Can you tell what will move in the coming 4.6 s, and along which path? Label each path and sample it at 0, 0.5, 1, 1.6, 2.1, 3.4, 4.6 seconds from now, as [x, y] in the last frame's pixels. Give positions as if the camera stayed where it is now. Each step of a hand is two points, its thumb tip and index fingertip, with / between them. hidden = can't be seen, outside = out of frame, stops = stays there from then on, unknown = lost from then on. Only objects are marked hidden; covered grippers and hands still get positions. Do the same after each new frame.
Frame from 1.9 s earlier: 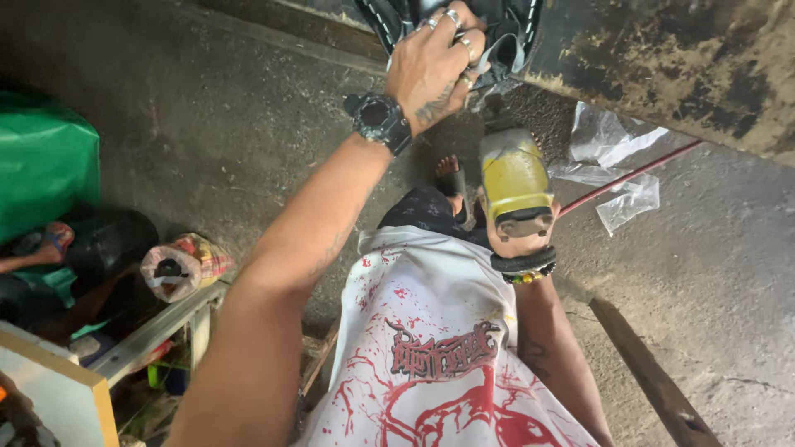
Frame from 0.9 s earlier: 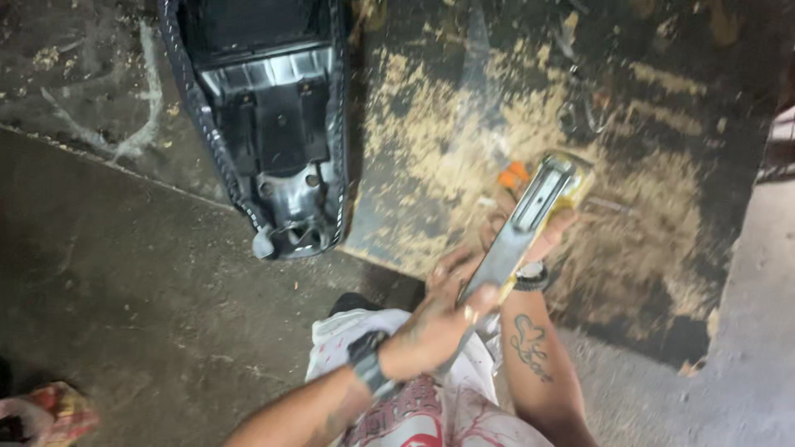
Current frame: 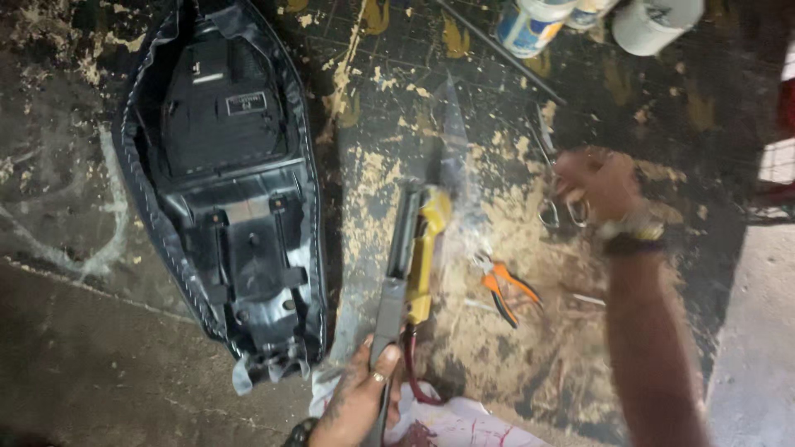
yellow pneumatic staple gun: [412, 263] [406, 274] [407, 278] [407, 273] [416, 253] [432, 233] [445, 369]
white plastic tub with blue and orange label: [534, 22] [550, 28] [562, 46] hidden hidden hidden hidden
left hand: [397, 349]/[401, 346] [388, 372]/[375, 353] [392, 381]/[381, 361] [394, 375]/[394, 352] [412, 346]/[402, 331] [460, 320]/[427, 282] [316, 379]/[292, 346]
right hand: [564, 167]/[555, 170] [549, 24]/[545, 28] [571, 29]/[582, 25] unknown

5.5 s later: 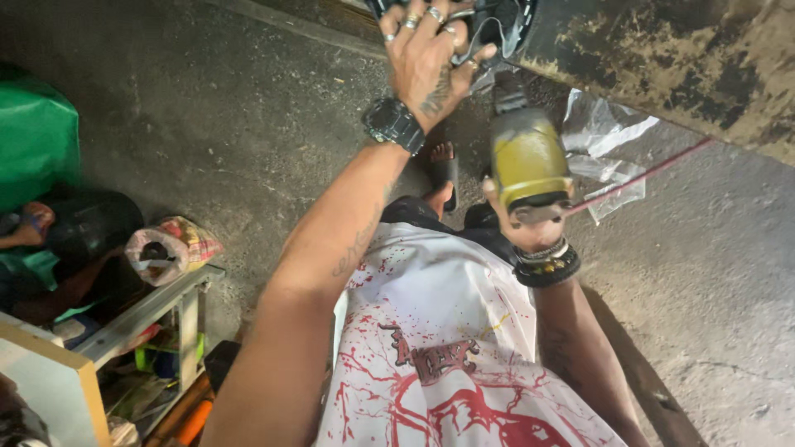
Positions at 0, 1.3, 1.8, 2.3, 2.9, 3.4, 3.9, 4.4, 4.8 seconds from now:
black motorcycle seat: [460, 15] outside outside outside outside outside outside stops
yellow pneumatic staple gun: [527, 159] [506, 120] [499, 146] [496, 133] [505, 161] [483, 143] [502, 149] [534, 147] [535, 134]
left hand: [488, 48]/[459, 46] [468, 61]/[468, 31] [461, 60]/[466, 32] [464, 62]/[466, 38] [447, 44]/[451, 28] [448, 49]/[453, 30] [483, 55]/[459, 22] [485, 40]/[466, 29] [480, 47]/[465, 36]
right hand: [516, 185]/[513, 157] [481, 156]/[529, 147] [474, 177]/[486, 162] [464, 166]/[505, 154] [468, 176]/[477, 147] [451, 160]/[469, 148] [504, 167]/[499, 140] [573, 158]/[540, 134] [538, 154]/[523, 131]

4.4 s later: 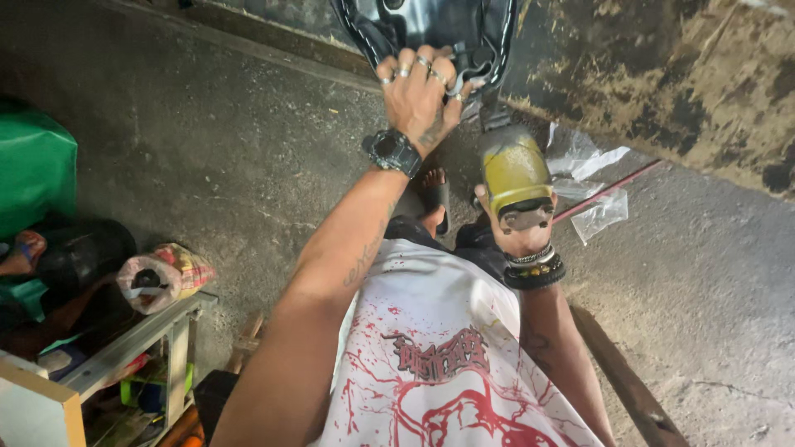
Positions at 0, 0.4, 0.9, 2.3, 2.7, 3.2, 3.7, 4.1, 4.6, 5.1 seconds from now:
black motorcycle seat: [425, 25] [427, 20] [429, 22] outside outside outside outside outside outside outside
yellow pneumatic staple gun: [514, 176] [513, 165] [507, 138] outside outside outside hidden hidden hidden hidden
left hand: [467, 82]/[450, 73] [462, 88]/[448, 79] [465, 94]/[454, 80] [509, 87]/[536, 22] [461, 100]/[479, 56] [478, 102]/[484, 77] [511, 107]/[505, 95] [500, 80]/[507, 63] [480, 70]/[485, 51] [471, 61]/[492, 38]
right hand: [553, 185]/[522, 163] [520, 181]/[506, 161] [476, 173]/[507, 148] outside [761, 80]/outside [590, 139]/[614, 107] [555, 162]/[560, 160] [455, 156]/[459, 160] [451, 102]/[450, 95] [460, 86]/[458, 73]

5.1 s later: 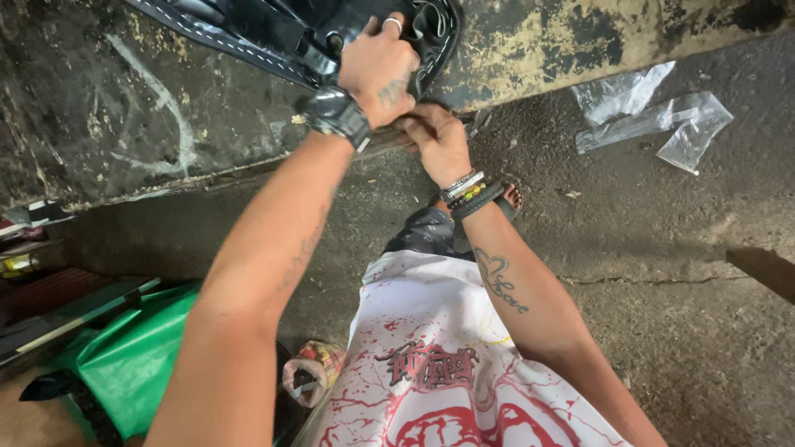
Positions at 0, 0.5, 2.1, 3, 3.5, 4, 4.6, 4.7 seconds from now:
black motorcycle seat: [304, 25] [309, 25] [346, 19] [357, 15] [358, 13] [368, 24] stops
yellow pneumatic staple gun: hidden hidden [723, 81] [449, 150] [449, 150] [478, 159] [468, 134] [456, 127]
left hand: [403, 100]/[406, 74] [409, 107]/[397, 81] [425, 75]/[429, 61] [450, 64]/[450, 51] [444, 76]/[447, 49] [438, 62]/[447, 51] [446, 63]/[453, 50] [450, 64]/[456, 53]
right hand: [409, 121]/[404, 112] [412, 105]/[403, 91] [739, 88]/outside [452, 173]/[468, 166] [452, 172]/[469, 142] [478, 178]/[500, 149] [474, 161]/[494, 130] [468, 154]/[493, 109]

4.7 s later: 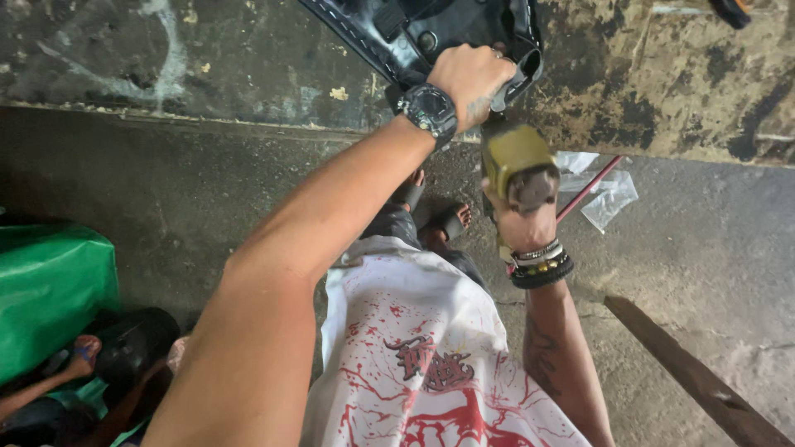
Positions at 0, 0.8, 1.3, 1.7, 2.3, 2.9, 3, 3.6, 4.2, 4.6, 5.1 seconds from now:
black motorcycle seat: [425, 25] [434, 26] [426, 20] [420, 26] [415, 25] [400, 15] [401, 20] [413, 20] [422, 25] [397, 15] outside
yellow pneumatic staple gun: [518, 165] [511, 179] [510, 157] [502, 216] [479, 195] [475, 186] [469, 185] [491, 211] [481, 172] [467, 164] [488, 219]
left hand: [488, 93]/[497, 85] [485, 87]/[504, 75] [479, 93]/[496, 75] [451, 114]/[472, 79] [467, 98]/[476, 88] [494, 114]/[486, 101] [494, 116]/[489, 105] [508, 119]/[504, 105] [517, 115]/[509, 113] [502, 129]/[499, 117] [496, 108]/[493, 101]
right hand: [483, 182]/[519, 149] [477, 193]/[497, 177] [477, 176]/[503, 152] [464, 223]/[482, 208] [443, 204]/[463, 192] [440, 198]/[454, 193] [437, 194]/[458, 184] [462, 226]/[480, 216] [473, 200]/[486, 194] [443, 190]/[470, 171] [458, 230]/[487, 216]

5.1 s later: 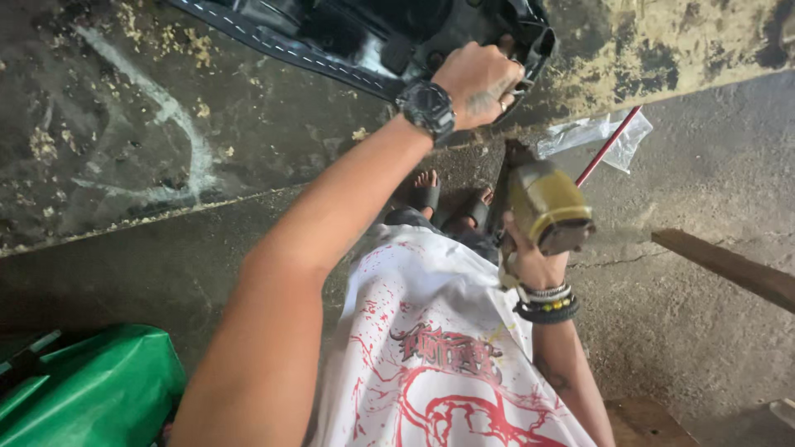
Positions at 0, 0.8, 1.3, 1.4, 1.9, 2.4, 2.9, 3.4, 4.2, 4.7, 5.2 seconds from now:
black motorcycle seat: [379, 27] [381, 33] [398, 31] [386, 27] [324, 0] [323, 25] [306, 119] [371, 80] [356, 117] [353, 108] [344, 114]
yellow pneumatic staple gun: [544, 205] [530, 170] [563, 197] [614, 193] outside outside stops
thin metal blade tool: hidden hidden hidden hidden outside outside outside outside [568, 46] [607, 22] [582, 47]
left hand: [507, 96]/[502, 90] [494, 106]/[493, 100] [497, 116]/[502, 91] [488, 120]/[503, 80] [281, 60]/[294, 45] [293, 94]/[301, 90] [355, 159]/[357, 155] [564, 48]/outside [514, 70]/[506, 3] [527, 71]/[516, 9] [516, 17]/[518, 9]
right hand: [504, 220]/[528, 199] [490, 193]/[525, 159] [527, 214]/[543, 176] [571, 205]/[602, 166] outside outside outside outside [570, 50]/[579, 55] [612, 30]/[609, 25] [582, 51]/[580, 47]

